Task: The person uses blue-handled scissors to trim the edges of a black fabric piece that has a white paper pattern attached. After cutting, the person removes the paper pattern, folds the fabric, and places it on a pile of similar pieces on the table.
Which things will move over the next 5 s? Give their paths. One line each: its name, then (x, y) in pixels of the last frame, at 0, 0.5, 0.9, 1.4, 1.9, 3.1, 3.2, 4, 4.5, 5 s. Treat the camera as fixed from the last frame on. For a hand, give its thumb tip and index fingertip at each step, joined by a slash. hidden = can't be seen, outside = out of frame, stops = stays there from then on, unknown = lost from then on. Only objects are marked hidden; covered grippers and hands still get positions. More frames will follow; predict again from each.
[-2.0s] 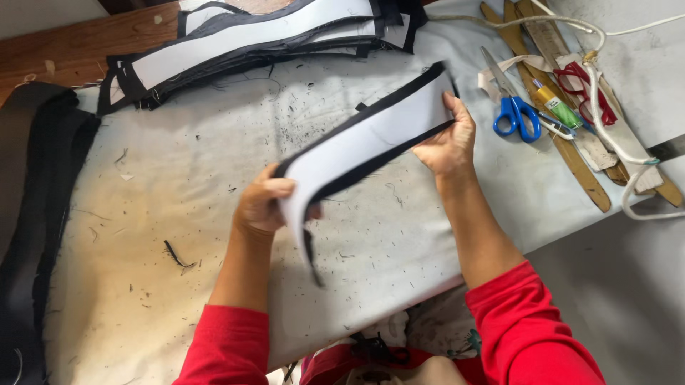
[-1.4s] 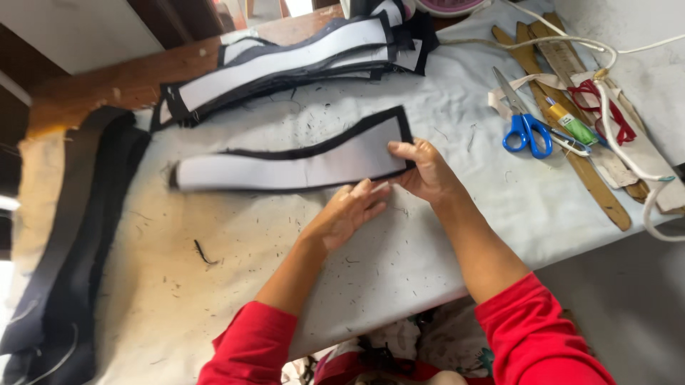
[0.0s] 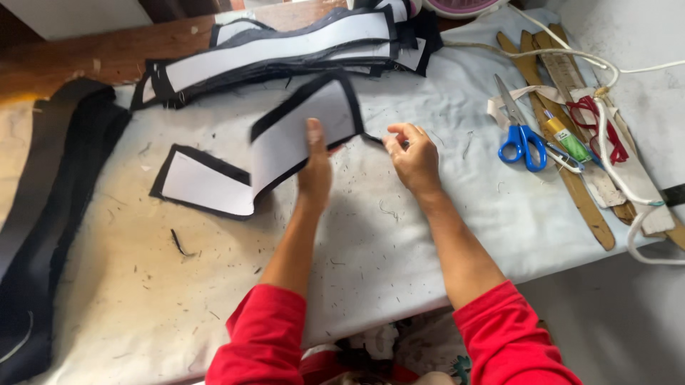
black fabric piece with white pattern: (268, 163) (256, 160) (263, 159) (264, 159) (268, 160) (240, 152) stops
blue-handled scissors: (517, 126) (517, 126) (517, 126) (517, 126) (517, 126) (357, 144) (357, 148) (343, 158) stops
small black fabric scrap: (374, 140) (384, 139) (350, 201) (354, 311) stops
left hand: (317, 139)/(317, 129) (306, 129)/(335, 130) (320, 122)/(341, 124) (325, 118)/(337, 122) (332, 119)/(347, 123) (292, 109)/(297, 107) (292, 111)/(295, 109) (299, 120)/(296, 120) (291, 110)/(289, 111) (293, 119)/(292, 117)
right hand: (386, 144)/(390, 136) (427, 177)/(405, 195) (406, 190)/(397, 217) (370, 195)/(363, 188) (394, 205)/(387, 213) (376, 163)/(357, 186) (376, 168)/(361, 191) (353, 183)/(356, 202) (352, 179)/(356, 201) (347, 184)/(357, 203)

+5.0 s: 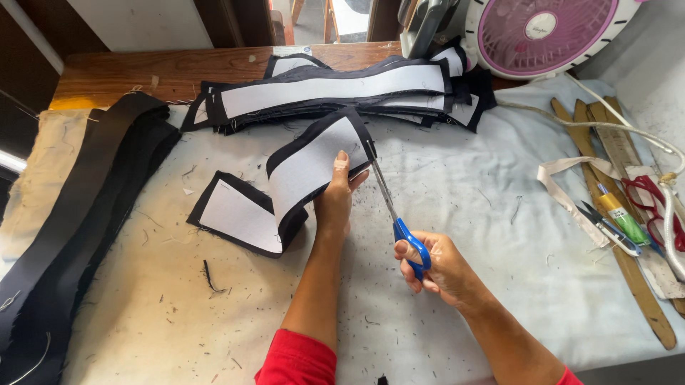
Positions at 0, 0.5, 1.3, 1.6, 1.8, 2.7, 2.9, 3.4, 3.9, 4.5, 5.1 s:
black fabric piece with white pattern: (284, 192) (292, 192) (296, 191) (302, 191) (302, 190) (306, 190) (304, 191) (308, 189) (309, 189) (301, 176) (342, 190)
blue-handled scissors: (394, 216) (400, 212) (402, 211) (408, 207) (407, 208) (414, 204) (411, 205) (416, 203) (415, 203) (427, 196) (482, 184)
left hand: (344, 167)/(341, 162) (360, 173)/(357, 167) (365, 167)/(364, 163) (375, 167)/(371, 163) (371, 168)/(367, 165) (381, 169)/(374, 165) (379, 167)/(371, 163) (384, 168)/(380, 168) (386, 167)/(378, 166) (377, 179)/(370, 178) (412, 226)/(405, 187)
right hand: (395, 244)/(401, 264) (402, 237)/(402, 257) (403, 236)/(400, 255) (408, 231)/(403, 251) (405, 233)/(402, 253) (413, 226)/(405, 248) (410, 229)/(405, 251) (415, 226)/(408, 247) (415, 226)/(406, 247) (421, 225)/(411, 239) (437, 213)/(444, 212)

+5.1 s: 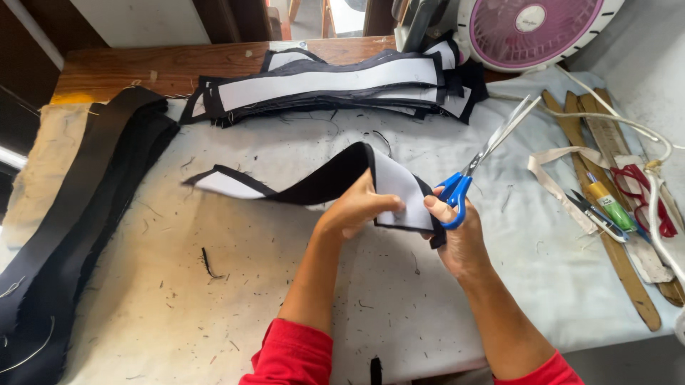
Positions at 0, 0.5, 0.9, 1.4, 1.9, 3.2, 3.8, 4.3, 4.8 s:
black fabric piece with white pattern: (337, 180) (331, 173) (333, 146) (337, 145) (332, 134) (290, 110) (292, 109) stops
blue-handled scissors: (471, 171) (433, 181) (439, 180) (472, 164) (449, 168) (380, 223) stops
left hand: (405, 213)/(398, 177) (348, 160)/(289, 144) (328, 151)/(279, 96) (414, 224)/(392, 261) (370, 159)/(371, 168) (301, 142)/(297, 141) (302, 142)/(298, 143) (300, 142)/(298, 143) (306, 142)/(302, 139)
right hand: (429, 201)/(436, 200) (420, 250)/(414, 228) (410, 238)/(406, 215) (430, 190)/(438, 188) (415, 204)/(423, 199) (392, 259)/(402, 271) (390, 263)/(404, 272) (389, 264)/(403, 273) (386, 263)/(393, 271)

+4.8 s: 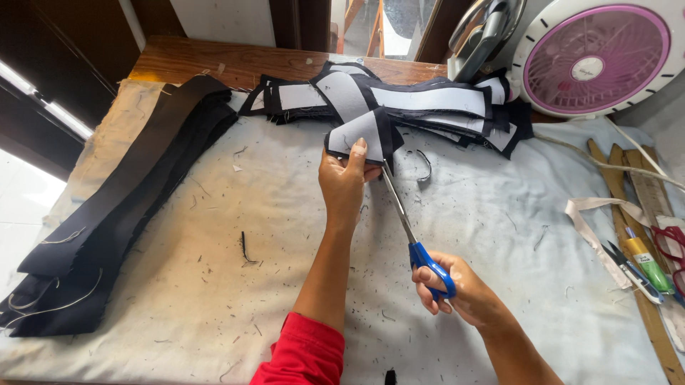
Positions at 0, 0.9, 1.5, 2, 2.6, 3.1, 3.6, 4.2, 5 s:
black fabric piece with white pattern: (359, 115) (360, 120) (356, 119) (361, 120) (364, 122) (362, 120) (368, 122) (371, 124) (385, 137)
blue-handled scissors: (412, 240) (418, 231) (414, 241) (418, 235) (421, 232) (420, 232) (428, 226) (430, 224) (442, 219)
left hand: (363, 149)/(357, 145) (375, 153)/(368, 150) (358, 151)/(348, 144) (369, 153)/(362, 148) (377, 154)/(372, 151) (376, 155)/(370, 149) (386, 164)/(373, 123) (389, 167)/(378, 128) (417, 186)/(398, 133)
right hand: (418, 277)/(422, 287) (423, 266)/(419, 279) (426, 284)/(420, 291) (420, 271)/(426, 284) (427, 266)/(424, 280) (422, 267)/(428, 280) (436, 264)/(428, 275) (434, 261)/(433, 274) (443, 245)/(433, 263)

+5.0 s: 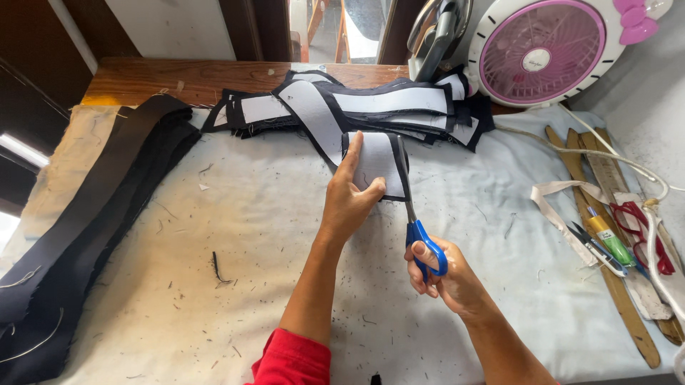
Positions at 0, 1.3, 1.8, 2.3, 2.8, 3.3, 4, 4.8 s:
black fabric piece with white pattern: (348, 144) (341, 153) (341, 147) (351, 146) (351, 144) (356, 160) (359, 157) (364, 158)
blue-handled scissors: (413, 219) (406, 227) (403, 229) (410, 228) (409, 230) (410, 238) (416, 232) (415, 231)
left hand: (384, 190)/(361, 139) (365, 189)/(349, 142) (367, 195)/(345, 134) (377, 196)/(355, 132) (375, 194)/(350, 134) (372, 190)/(356, 135) (378, 193)/(351, 137) (387, 199)/(357, 136)
right hand: (416, 245)/(410, 263) (412, 258)/(406, 270) (414, 259)/(403, 275) (415, 254)/(408, 270) (410, 257)/(409, 275) (416, 253)/(404, 271) stops

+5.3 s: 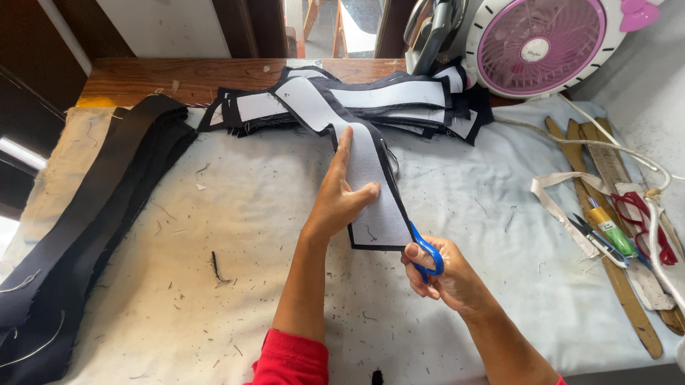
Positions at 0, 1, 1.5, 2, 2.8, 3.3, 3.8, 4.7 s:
black fabric piece with white pattern: (356, 155) (362, 171) (360, 173) (369, 186) (375, 202) (376, 202) (361, 205) (369, 212)
blue-handled scissors: (412, 227) (411, 227) (405, 229) (410, 226) (409, 226) (407, 226) (393, 225) (399, 221)
left hand: (381, 193)/(351, 131) (375, 199)/(365, 141) (361, 178)/(357, 145) (380, 198)/(360, 139) (376, 199)/(375, 144) (375, 198)/(360, 144) (356, 175)/(358, 151) (380, 202)/(365, 145)
right hand: (410, 249)/(406, 268) (406, 248)/(408, 268) (400, 253)/(407, 272) (409, 247)/(412, 264) (405, 248)/(426, 266) (400, 250)/(431, 265) (393, 256)/(407, 272) (401, 246)/(399, 266)

